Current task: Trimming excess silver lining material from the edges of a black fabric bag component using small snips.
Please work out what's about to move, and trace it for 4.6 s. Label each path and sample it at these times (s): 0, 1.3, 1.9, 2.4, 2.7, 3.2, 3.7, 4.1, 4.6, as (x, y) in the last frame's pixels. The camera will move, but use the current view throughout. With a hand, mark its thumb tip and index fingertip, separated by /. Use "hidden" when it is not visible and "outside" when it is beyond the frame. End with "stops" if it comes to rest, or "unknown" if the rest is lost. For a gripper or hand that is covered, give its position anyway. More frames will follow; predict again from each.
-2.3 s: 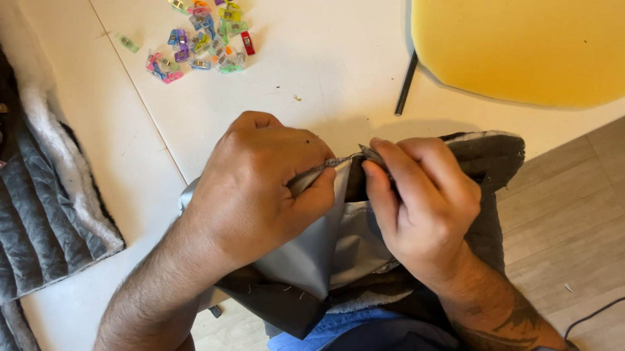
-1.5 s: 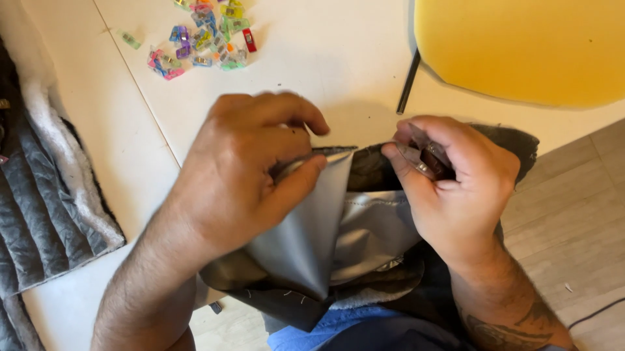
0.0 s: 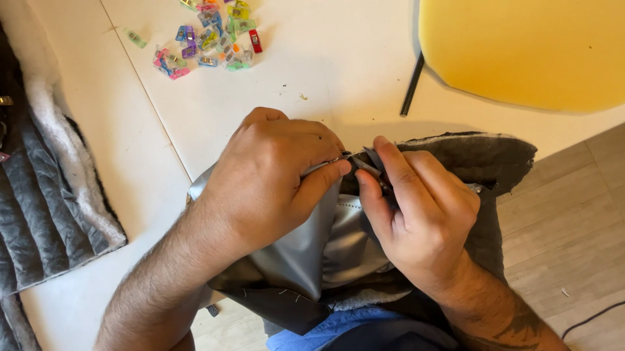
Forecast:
small metal thread snips: (374, 168) (422, 167) (379, 163) (381, 162) (376, 156) (402, 150) (401, 156) (400, 159) (373, 161)
black quilted bag component with silver lining: (342, 236) (346, 226) (346, 228) (348, 227) (348, 227) (348, 226) (344, 227) (335, 229) (332, 227)
left hand: (344, 160)/(331, 174) (324, 147)/(325, 151) (328, 153)/(311, 169) (327, 154)/(310, 170) (343, 164)/(328, 181) (336, 160)/(327, 173) (370, 185)/(319, 149) (329, 147)/(322, 150) (335, 153)/(322, 158)
right hand: (364, 169)/(379, 141) (389, 156)/(426, 121) (369, 161)/(382, 130) (370, 161)/(383, 131) (364, 153)/(381, 126) (366, 147)/(394, 104) (389, 136)/(391, 120) (375, 160)/(397, 116) (363, 156)/(376, 130)

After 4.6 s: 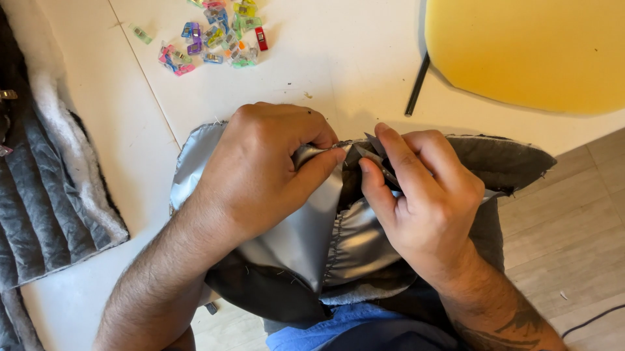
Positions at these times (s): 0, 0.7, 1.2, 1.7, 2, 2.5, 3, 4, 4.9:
small metal thread snips: (378, 160) (408, 150) (400, 149) (374, 152) (374, 148) (384, 137) (421, 134) (364, 17) (317, 107)
black quilted bag component with silver lining: (337, 224) (337, 221) (337, 220) (339, 216) (337, 219) (340, 214) (339, 205) (270, 197) (274, 223)
left hand: (341, 150)/(328, 156) (312, 140)/(292, 141) (336, 146)/(306, 150) (325, 140)/(329, 143) (331, 143)/(331, 146) (324, 139)/(324, 140) (286, 112)/(289, 116) (205, 35)/outside (291, 138)/(284, 131)
right hand: (368, 154)/(382, 129) (384, 131)/(397, 109) (391, 129)/(392, 114) (361, 146)/(374, 118) (361, 143)/(374, 118) (374, 124)/(374, 120) (399, 110)/(410, 96) (336, 20)/outside (300, 116)/(308, 87)

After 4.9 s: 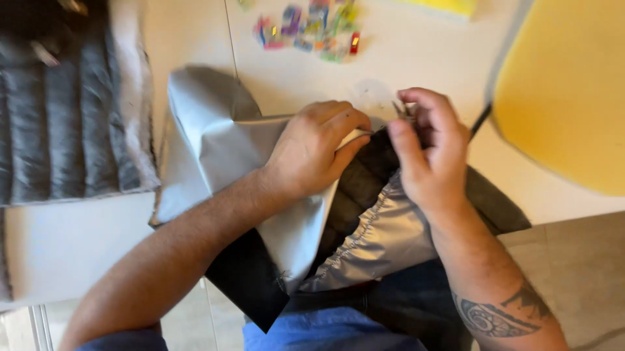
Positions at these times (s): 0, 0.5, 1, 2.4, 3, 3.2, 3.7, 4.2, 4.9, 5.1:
small metal thread snips: (407, 117) (406, 143) (394, 146) (419, 152) (421, 148) (419, 146) (389, 147) (399, 140) (388, 147) (388, 147)
black quilted bag component with silver lining: (327, 210) (309, 183) (309, 183) (316, 181) (316, 195) (312, 191) (309, 183) stops
left hand: (369, 137)/(365, 128) (356, 125)/(357, 129) (357, 121)/(355, 128) (360, 118)/(357, 129) (360, 125)/(351, 132) (353, 123)/(350, 130) (350, 115)/(353, 125) (354, 117)/(354, 130) (347, 115)/(350, 126) (347, 116)/(351, 128)
right hand: (393, 120)/(402, 97) (391, 136)/(407, 133) (381, 140)/(396, 138) (382, 143)/(426, 131) (400, 124)/(422, 125) (395, 145)/(423, 121) (378, 141)/(392, 134) (391, 135)/(400, 134) (377, 142)/(390, 138) (377, 142)/(390, 138)

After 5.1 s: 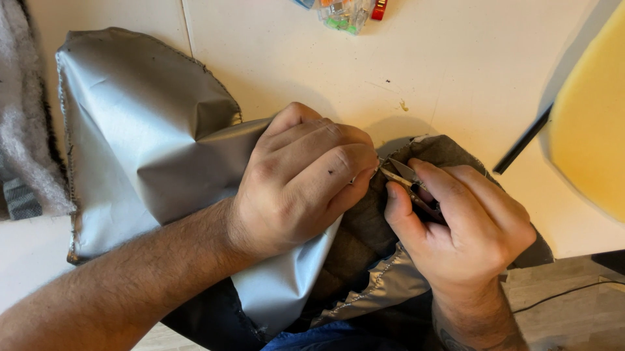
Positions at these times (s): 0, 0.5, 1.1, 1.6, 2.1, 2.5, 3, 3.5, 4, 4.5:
small metal thread snips: (411, 185) (421, 183) (415, 190) (417, 184) hidden hidden (435, 328) (454, 338) outside (432, 291)
black quilted bag component with silver lining: (303, 253) (306, 253) (307, 250) (304, 260) outside hidden (295, 251) (321, 251) outside (349, 271)
left hand: (363, 150)/(367, 166) (367, 150)/(370, 164) (355, 132)/(358, 152) (360, 170)/(378, 151) unknown
right hand: (399, 180)/(413, 168) (410, 177)/(419, 170) (400, 181)/(415, 171) (381, 187)/(426, 158) unknown

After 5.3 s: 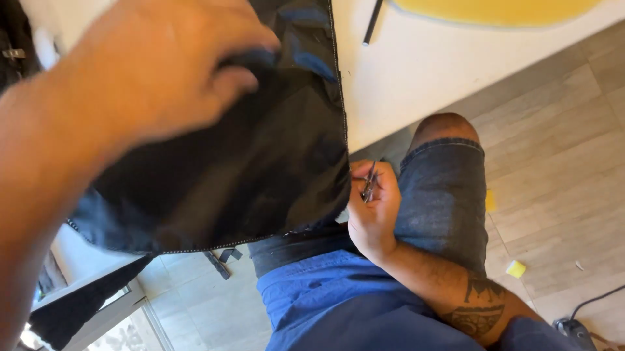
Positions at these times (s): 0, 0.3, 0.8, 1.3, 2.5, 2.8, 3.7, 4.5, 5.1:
small metal thread snips: (369, 185) (362, 182) (380, 183) (388, 175) (385, 118) (344, 88) (339, 96) stops
black quilted bag component with silver lining: (225, 137) (221, 101) (227, 97) (229, 103) (215, 103) (199, 102) (214, 99) (211, 94) (217, 100)
right hand: (346, 179)/(356, 180) (348, 177)/(352, 176) (354, 178)/(366, 179) (366, 171)/(376, 172) (370, 132)/(380, 95) (332, 95)/(335, 66) (326, 96)/(335, 84) (334, 99)/(340, 80) (327, 94)/(337, 80)

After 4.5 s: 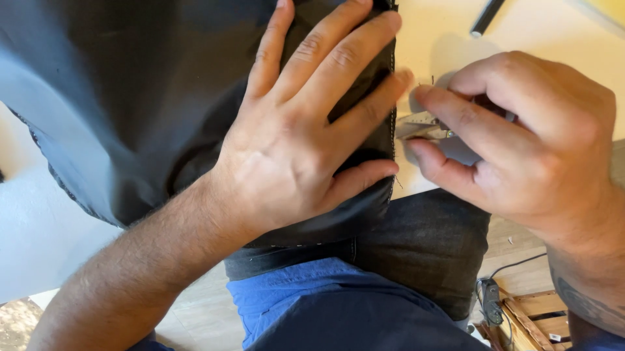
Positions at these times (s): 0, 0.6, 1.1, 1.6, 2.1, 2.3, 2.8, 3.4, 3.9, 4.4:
small metal thread snips: (428, 126) (424, 124) (430, 121) (422, 125) (404, 130) (411, 131) (420, 124) stops
left hand: (411, 167)/(400, 84) (393, 140)/(375, 124) (390, 145)/(379, 116) (389, 141)/(377, 114) (393, 139)/(381, 105) (385, 148)/(379, 106) (379, 150)/(381, 109) (378, 148)/(381, 107) (391, 140)/(380, 113) (394, 138)/(383, 107)
right hand: (409, 125)/(426, 95) (402, 116)/(422, 94) (409, 130)/(430, 93) (401, 123)/(423, 96) (390, 142)/(421, 107) (394, 143)/(433, 115) (407, 118)/(430, 98) (401, 124)/(425, 96) (411, 122)/(434, 98) (406, 122)/(430, 98)

